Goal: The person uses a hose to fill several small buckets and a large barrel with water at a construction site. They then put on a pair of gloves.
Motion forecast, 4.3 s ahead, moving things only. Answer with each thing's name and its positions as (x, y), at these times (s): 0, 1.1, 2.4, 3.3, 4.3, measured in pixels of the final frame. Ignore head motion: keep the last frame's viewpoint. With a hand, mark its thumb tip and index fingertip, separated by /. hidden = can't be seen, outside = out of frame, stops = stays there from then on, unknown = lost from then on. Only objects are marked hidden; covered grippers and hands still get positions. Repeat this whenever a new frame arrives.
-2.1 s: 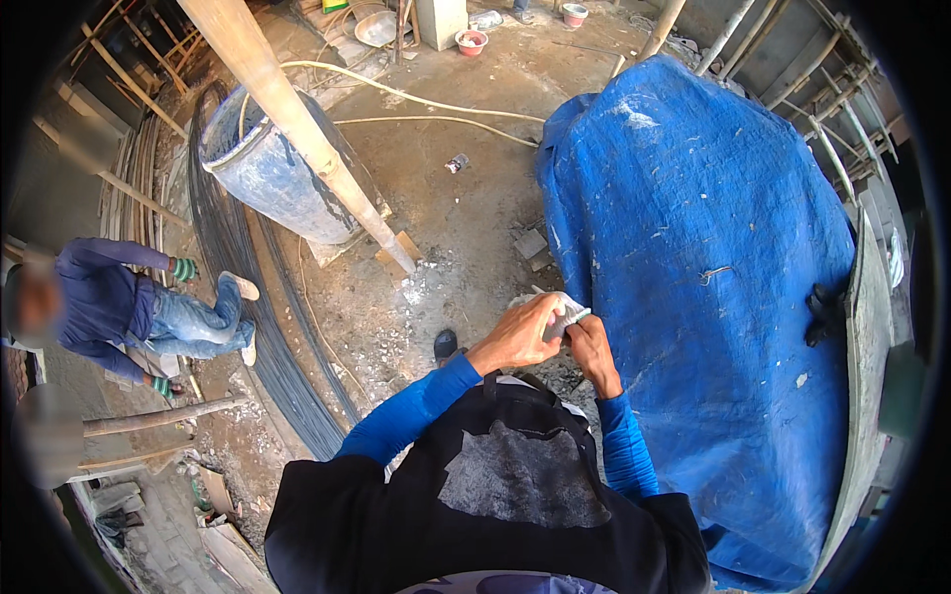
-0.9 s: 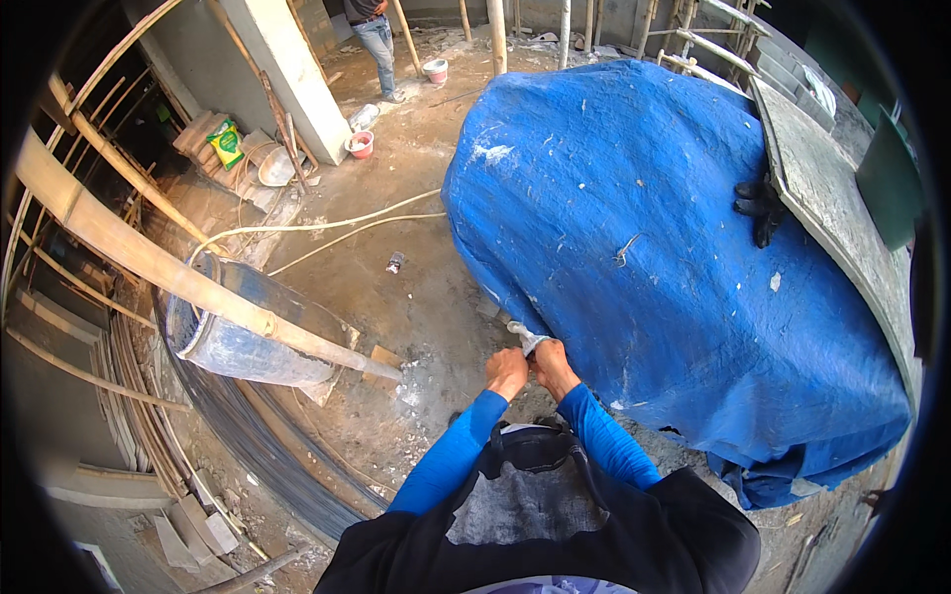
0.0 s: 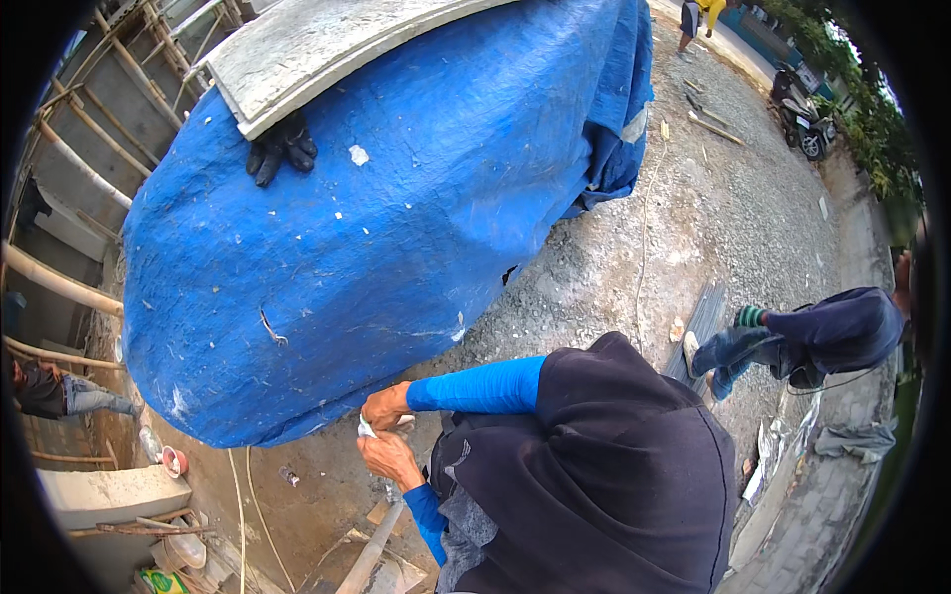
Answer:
white work glove: (366, 428) (381, 407) (368, 426) (352, 452) (335, 443)
left hand: (376, 429)/(377, 440) (420, 440)/(410, 450) (401, 461)/(383, 460) (389, 484)/(387, 483) (383, 457)/(378, 455)
right hand: (380, 429)/(378, 424) (389, 415)/(387, 411) (383, 445)/(361, 443) (341, 449)/(337, 447) (305, 424)/(301, 465)

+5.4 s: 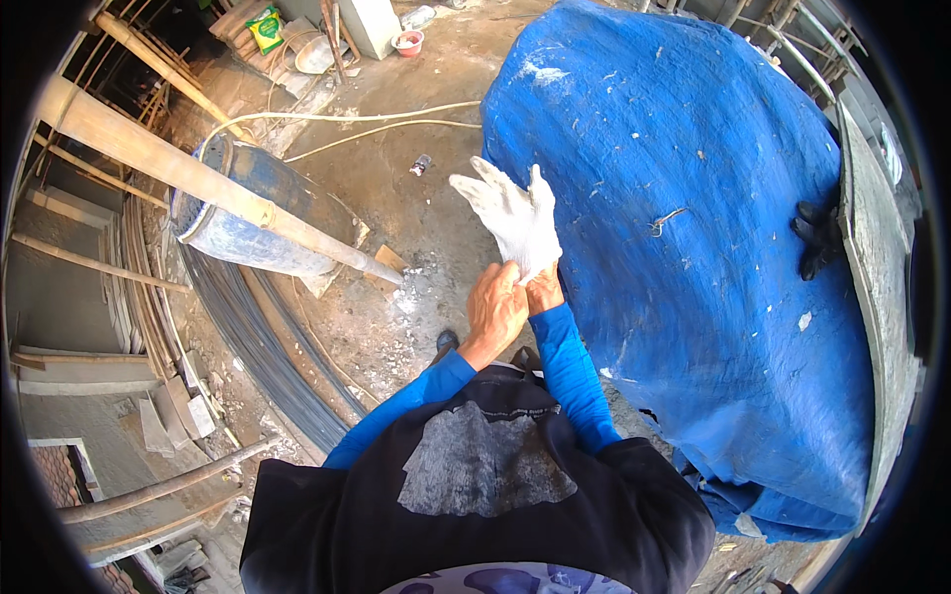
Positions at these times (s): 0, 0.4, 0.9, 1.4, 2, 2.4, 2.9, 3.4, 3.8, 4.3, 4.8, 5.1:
white work glove: (516, 220) (514, 254) (526, 288) (510, 385) (546, 410) (554, 413) (551, 393) (416, 359) (346, 343) (263, 313) (240, 298) (225, 297)
left hand: (510, 287)/(511, 282) (512, 314)/(514, 308) (502, 346)/(503, 342) (487, 402)/(487, 393) (517, 434)/(518, 424) (560, 437)/(550, 438) (537, 463)/(532, 450) (418, 410)/(414, 407) (362, 386)/(358, 382) (294, 336)/(288, 335) (241, 315)/(236, 311) (230, 314)/(227, 313)
right hand: (532, 178)/(485, 160) (521, 205)/(458, 211) (521, 256)/(514, 238) (482, 367)/(488, 366) (492, 395)/(500, 377) (515, 397)/(527, 368) (536, 382)/(536, 356) (406, 323)/(397, 319) (333, 315)/(324, 321) (246, 304)/(243, 315) (239, 304)/(237, 299) (224, 303)/(224, 298)

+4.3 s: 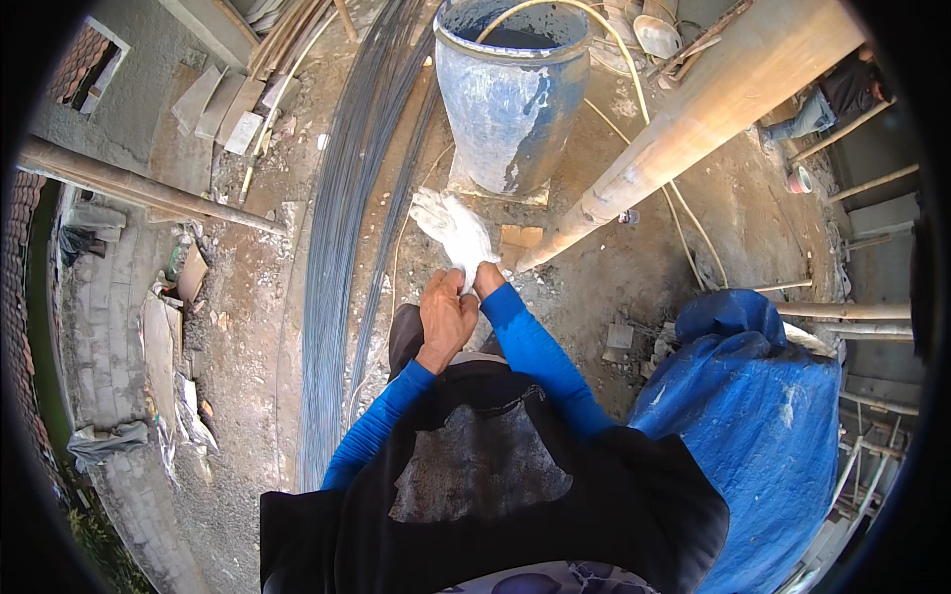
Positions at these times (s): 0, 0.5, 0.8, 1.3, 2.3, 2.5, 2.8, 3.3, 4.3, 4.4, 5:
white work glove: (458, 232) (435, 162) (417, 134) (386, 97) (387, 15) (377, 1) outside outside outside outside outside
left hand: (466, 298)/(462, 290) (427, 189)/(425, 177) (410, 163)/(408, 157) (394, 115)/(387, 112) (370, 35)/(367, 32) (364, 20)/(362, 18) (359, 4)/(360, 1) outside outside outside outside
right hand: (450, 196)/(427, 191) (422, 156)/(421, 145) (405, 130)/(408, 122) (379, 94)/(378, 92) (399, 1)/(394, 4) outside outside outside outside outside outside

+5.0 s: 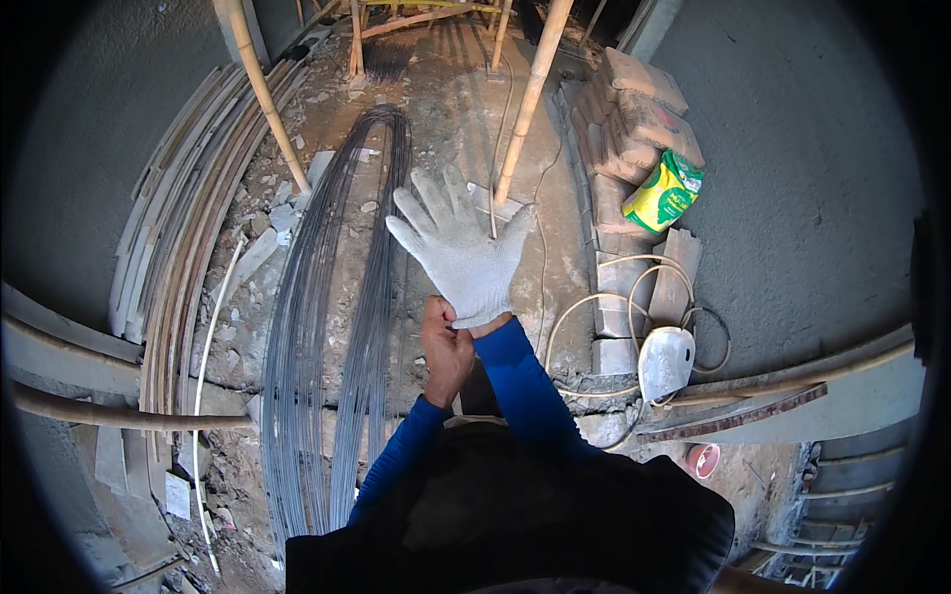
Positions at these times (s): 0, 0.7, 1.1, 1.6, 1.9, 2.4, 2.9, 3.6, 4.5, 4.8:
white work glove: (465, 255) (464, 102) (474, 50) (491, 46) (514, 107) (514, 137) (544, 84) (545, 73) (580, 20) (587, 17)
left hand: (458, 331)/(453, 318) (470, 154)/(469, 139) (476, 112)/(474, 102) (458, 97)/(454, 85) (422, 106)/(421, 104) (474, 77)/(474, 81) (487, 45)/(485, 48) (480, 35)/(476, 37) (582, 8)/(582, 7) (583, 14)/(584, 13)
right hand: (526, 208)/(449, 171) (484, 71)/(453, 56) (501, 32)/(480, 15) (491, 33)/(484, 35) (511, 97)/(507, 101) (513, 133)/(509, 133) (538, 79)/(535, 83) (537, 71)/(535, 72) (570, 13)/(578, 17) (575, 17)/(583, 21)

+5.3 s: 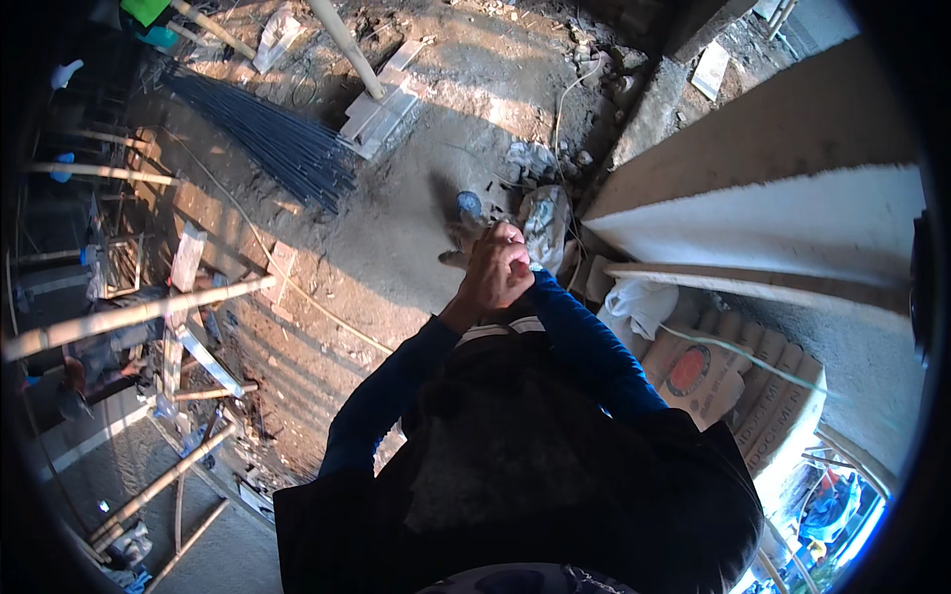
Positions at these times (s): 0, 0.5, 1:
white work glove: (473, 245) (486, 114) (518, 162)
left hand: (526, 271)/(519, 265) (479, 93)/(476, 86) (425, 55)/(424, 70)
right hand: (464, 264)/(474, 238) (445, 130)/(449, 130) (503, 154)/(502, 159)

